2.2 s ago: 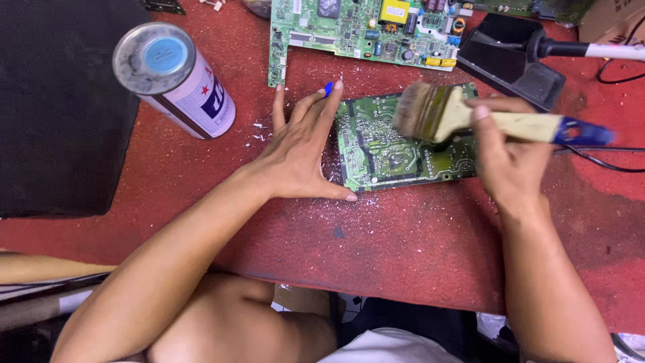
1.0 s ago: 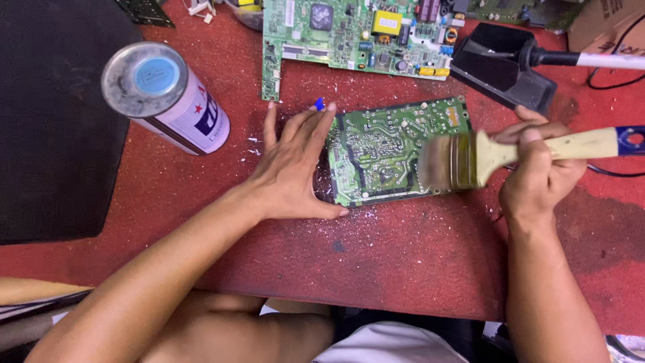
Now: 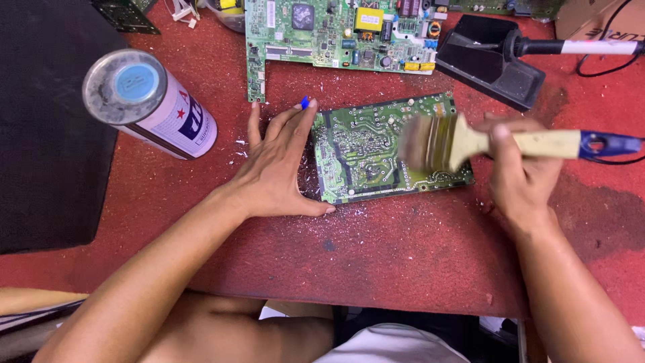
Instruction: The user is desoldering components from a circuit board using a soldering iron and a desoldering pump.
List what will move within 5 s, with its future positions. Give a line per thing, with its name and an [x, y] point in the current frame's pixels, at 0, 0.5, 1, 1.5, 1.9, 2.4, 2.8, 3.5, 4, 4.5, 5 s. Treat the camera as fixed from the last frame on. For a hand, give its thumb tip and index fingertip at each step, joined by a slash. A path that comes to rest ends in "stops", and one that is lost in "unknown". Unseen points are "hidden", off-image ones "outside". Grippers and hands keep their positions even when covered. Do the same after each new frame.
paintbrush with cream and blue handle: [514, 143] [558, 163] [560, 151] [553, 133] [546, 128] [544, 137] [539, 134] [508, 144] [514, 150] [485, 143] [434, 139]
right hand: [502, 127]/[491, 130] [566, 143]/[551, 155] [569, 133]/[553, 136] [546, 113]/[535, 116] [538, 107]/[533, 118] [540, 116]/[519, 121] [534, 114]/[520, 117] [497, 128]/[487, 123] [506, 131]/[486, 140] [471, 132]/[465, 128] [412, 135]/[404, 140]

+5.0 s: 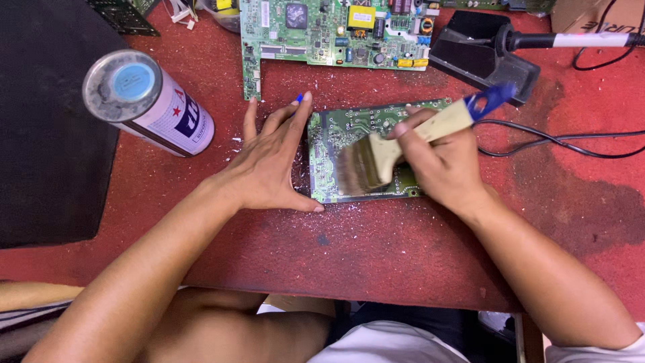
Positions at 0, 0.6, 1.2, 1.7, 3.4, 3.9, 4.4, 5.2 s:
paintbrush with cream and blue handle: [423, 133] [479, 143] [535, 129] [452, 128] [499, 91] [539, 92] [517, 123] [548, 75]
left hand: [319, 215]/[306, 94] [364, 253]/[322, 173] [351, 214]/[299, 156] [351, 209]/[287, 149] unknown
right hand: [401, 129]/[394, 135] [461, 133]/[451, 130] [524, 111]/[510, 118] [437, 118]/[429, 119] [507, 83]/[482, 87] [550, 83]/[526, 90] [528, 115]/[510, 118] [532, 58]/[524, 73]

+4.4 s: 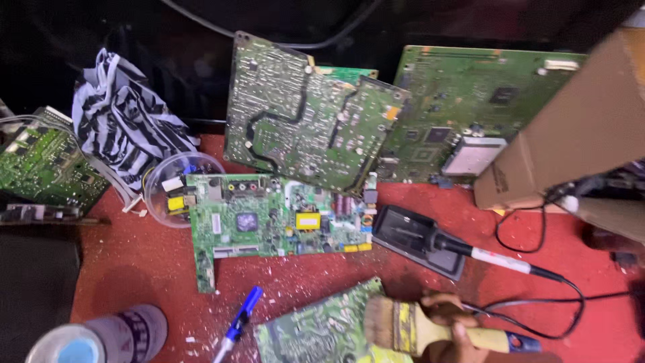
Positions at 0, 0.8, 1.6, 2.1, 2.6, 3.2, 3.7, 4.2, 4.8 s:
paintbrush with cream and blue handle: [450, 334] [468, 315] [413, 343] [401, 318] [408, 321] [445, 320] [418, 320] [439, 312] [477, 325]
green circuit board, solder side up: [331, 335] [331, 335] [331, 335] [331, 335] [331, 335] [331, 335] [338, 331] [327, 315] [332, 312]
blue and silver desoldering pump: [233, 334] [233, 334] [233, 332] [196, 347] outside outside outside outside [208, 332]
right hand: [458, 329]/[444, 325] [454, 300]/[449, 306] [394, 332]/[387, 335] [395, 310]/[388, 313] [400, 311]/[395, 316] [435, 308]/[428, 310] [417, 314]/[412, 310] [436, 299]/[435, 302] [476, 316]/[472, 316]

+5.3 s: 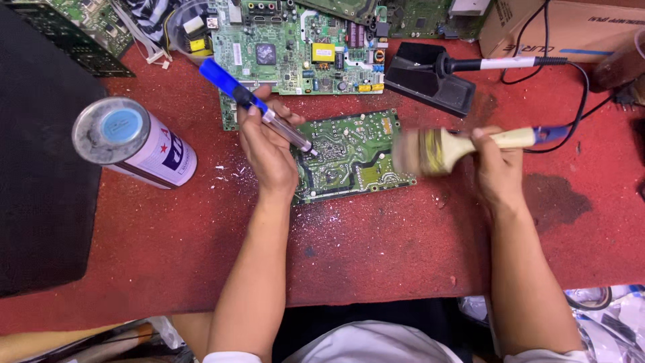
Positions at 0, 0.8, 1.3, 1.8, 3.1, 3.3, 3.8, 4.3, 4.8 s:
paintbrush with cream and blue handle: [479, 144] [439, 135] [399, 134] [383, 114] [389, 135] [402, 132] [438, 112] [436, 122] [434, 127]
blue and silver desoldering pump: [262, 109] [246, 115] [239, 118] [236, 118] [252, 114] [253, 112] [263, 110] [294, 129] [296, 131]
left hand: [250, 108]/[265, 89] [209, 109]/[266, 106] [210, 106]/[263, 111] [205, 107]/[260, 111] [233, 103]/[281, 112] [235, 102]/[281, 112] [252, 103]/[290, 114] [293, 118]/[311, 128] [302, 133]/[311, 129]
right hand: [475, 132]/[473, 136] [434, 121]/[427, 127] [393, 118]/[381, 131] [370, 108]/[362, 116] [375, 129]/[373, 133] [388, 123]/[382, 132] [434, 106]/[429, 111] [432, 113]/[430, 117] [421, 114]/[420, 122]

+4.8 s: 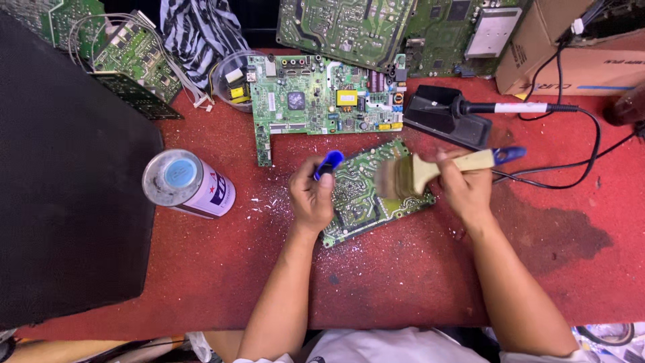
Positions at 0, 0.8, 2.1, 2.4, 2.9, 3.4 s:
paintbrush with cream and blue handle: [448, 166] [439, 184] [411, 170] [438, 172] [442, 175] [466, 210]
blue and silver desoldering pump: [322, 174] [288, 151] [298, 154] stops
left hand: [328, 177]/[335, 171] [297, 156]/[294, 142] [301, 160]/[308, 142] [299, 158]/[306, 142] [299, 159]/[306, 142] [294, 160]/[302, 141]
right hand: [437, 154]/[435, 161] [422, 179]/[425, 179] [390, 180]/[389, 166] [416, 183]/[415, 170] [422, 187]/[420, 172] [446, 229]/[434, 211]

